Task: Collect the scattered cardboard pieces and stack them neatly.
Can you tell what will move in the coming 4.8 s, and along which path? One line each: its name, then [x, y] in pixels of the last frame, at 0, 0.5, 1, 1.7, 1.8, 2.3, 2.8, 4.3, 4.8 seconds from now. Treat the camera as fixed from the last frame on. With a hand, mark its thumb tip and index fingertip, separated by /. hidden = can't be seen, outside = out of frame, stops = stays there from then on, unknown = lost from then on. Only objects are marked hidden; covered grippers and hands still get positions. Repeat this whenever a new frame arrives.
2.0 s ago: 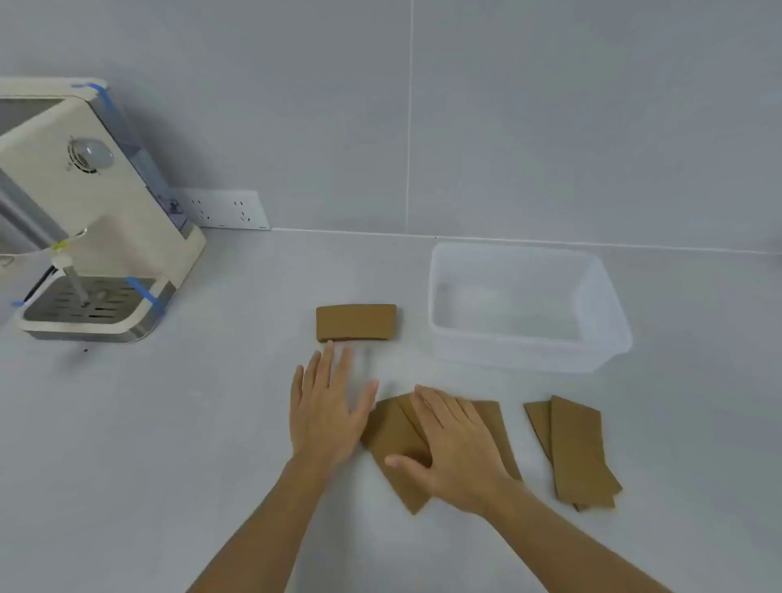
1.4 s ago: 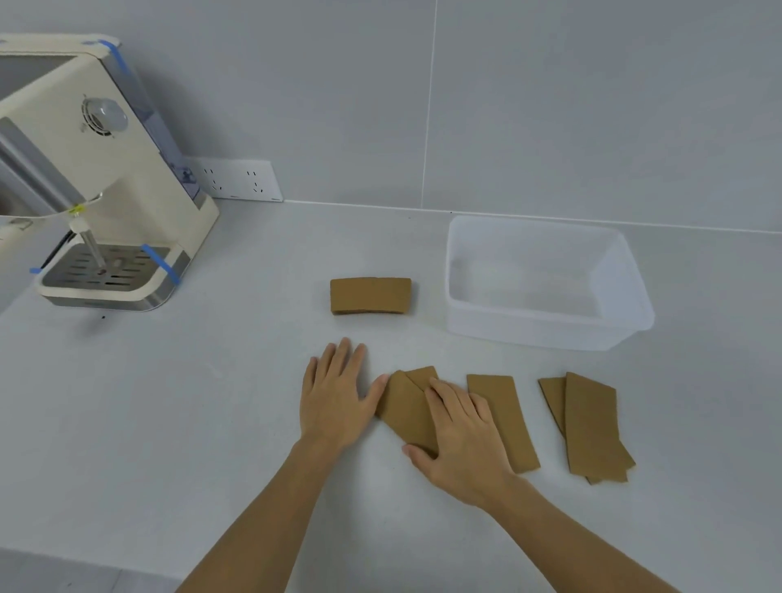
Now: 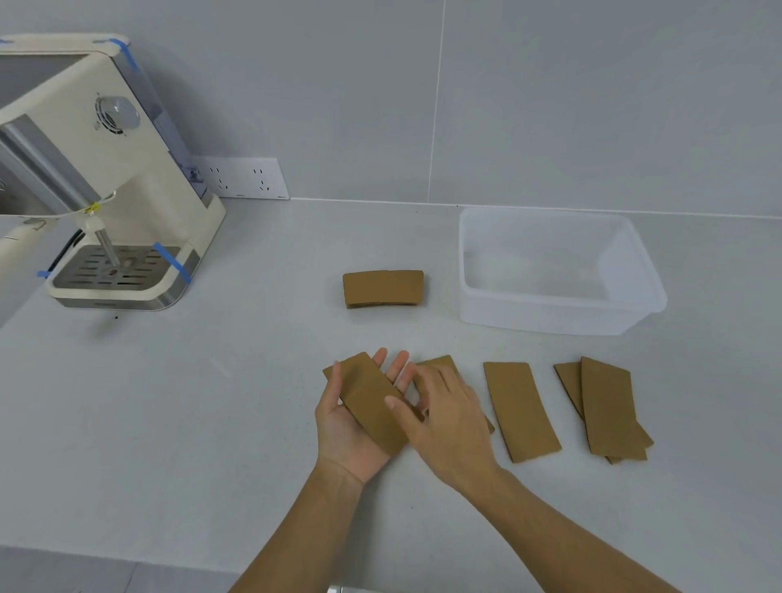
brown cardboard pieces: [371, 401] [370, 406] [369, 403] [385, 395] [388, 398] [428, 410] [432, 404] [485, 395] [512, 414]
brown cardboard sleeve: [455, 394] [442, 392] [448, 384] [390, 388] [393, 391] hidden hidden hidden hidden
brown cardboard sleeve: [520, 411] [520, 411] [520, 411] [520, 411] [520, 411] [520, 411] [511, 400] [488, 387] hidden
left hand: [347, 357]/[394, 350] [340, 361]/[386, 355] [336, 361]/[383, 351] [388, 367]/[422, 350] [393, 368]/[426, 352] [427, 366]/[451, 366] [424, 360]/[449, 357] [484, 357]/[518, 362] [506, 360]/[534, 368]
right hand: [388, 396]/[403, 376] [420, 439]/[455, 398] [436, 389]/[459, 363] [381, 414]/[393, 384] [384, 418]/[397, 389] [440, 391]/[448, 382] [487, 442]/[528, 413] [485, 413]/[492, 383] [541, 390]/[540, 378]

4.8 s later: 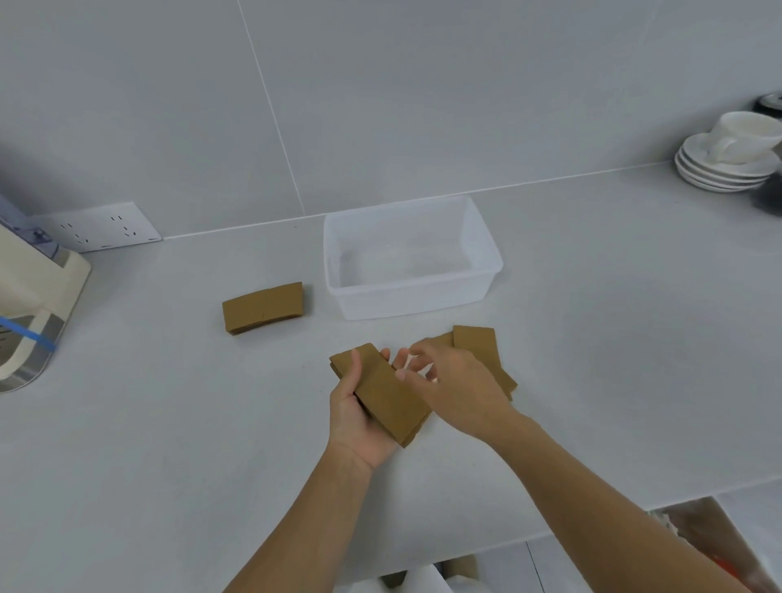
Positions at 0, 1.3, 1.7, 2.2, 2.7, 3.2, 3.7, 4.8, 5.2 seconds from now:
brown cardboard pieces: [381, 394] [395, 384] [386, 388] [385, 382] [397, 386] [393, 391] [388, 383] [372, 400] [352, 408]
brown cardboard sleeve: [480, 358] [454, 339] [403, 355] [390, 374] hidden hidden hidden hidden hidden
brown cardboard sleeve: [468, 369] [468, 369] [468, 369] [468, 369] [472, 364] [473, 367] [419, 340] hidden hidden
left hand: [364, 346]/[397, 347] [384, 340]/[409, 338] [381, 340]/[419, 341] [385, 348]/[410, 340] [405, 354]/[412, 343] [394, 355]/[407, 346] [384, 344]/[406, 339] [398, 394]/[406, 372] [379, 392]/[399, 378]
right hand: [396, 365]/[402, 355] [442, 359]/[467, 322] [393, 383]/[403, 339] [383, 398]/[388, 354] [434, 352]/[452, 322] [463, 393]/[490, 372] [413, 353]/[433, 340] [389, 355]/[375, 333] [367, 366]/[357, 357]

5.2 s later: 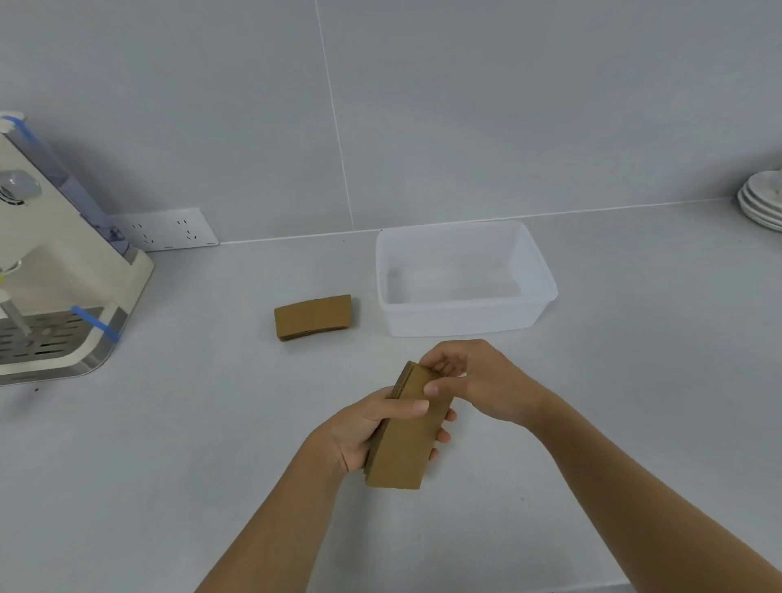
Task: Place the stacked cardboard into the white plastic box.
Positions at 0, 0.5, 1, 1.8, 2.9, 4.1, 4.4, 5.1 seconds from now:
brown cardboard pieces: [407, 427] [370, 343] [327, 319] [309, 296] [314, 315] [309, 369] [313, 389] [319, 378]
left hand: [440, 414]/[454, 401] [351, 365]/[359, 352] [298, 334]/[307, 324] [276, 296]/[276, 297] [289, 319]/[281, 321] [294, 364]/[270, 354] [270, 368]/[282, 382] [269, 360]/[288, 353]
right hand: [422, 385]/[413, 375] [398, 319]/[400, 305] [363, 303]/[365, 297] [334, 283]/[343, 287] [328, 298]/[345, 300] [325, 384]/[331, 346] [334, 350]/[333, 370] [349, 341]/[335, 348]

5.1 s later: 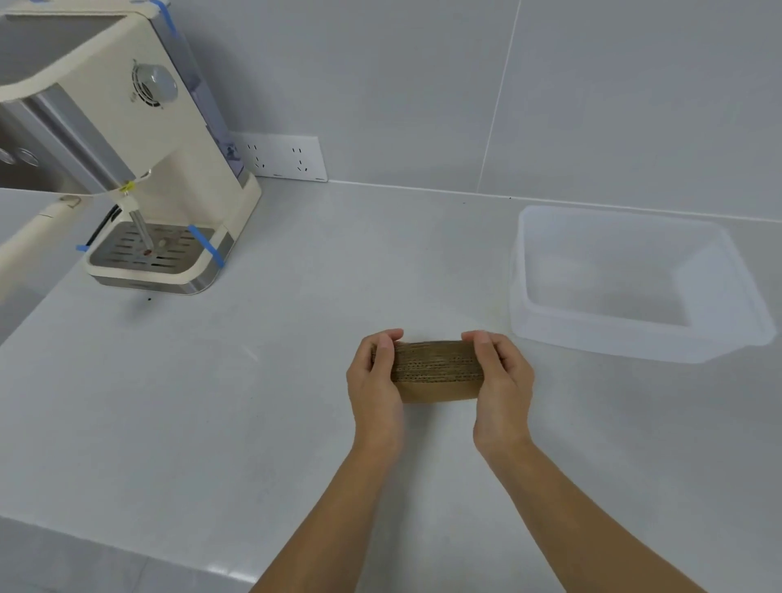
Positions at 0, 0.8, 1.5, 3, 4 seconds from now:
brown cardboard pieces: [436, 370] [439, 386] [436, 396] [525, 312] [636, 237]
left hand: [383, 335]/[405, 333] [388, 349]/[406, 363] [430, 420]/[411, 373] [495, 331]/[469, 275] [612, 235]/[594, 216]
right hand: [476, 335]/[462, 341] [480, 348]/[467, 369] [487, 355]/[488, 386] [566, 335]/[584, 291] [683, 249]/[665, 246]

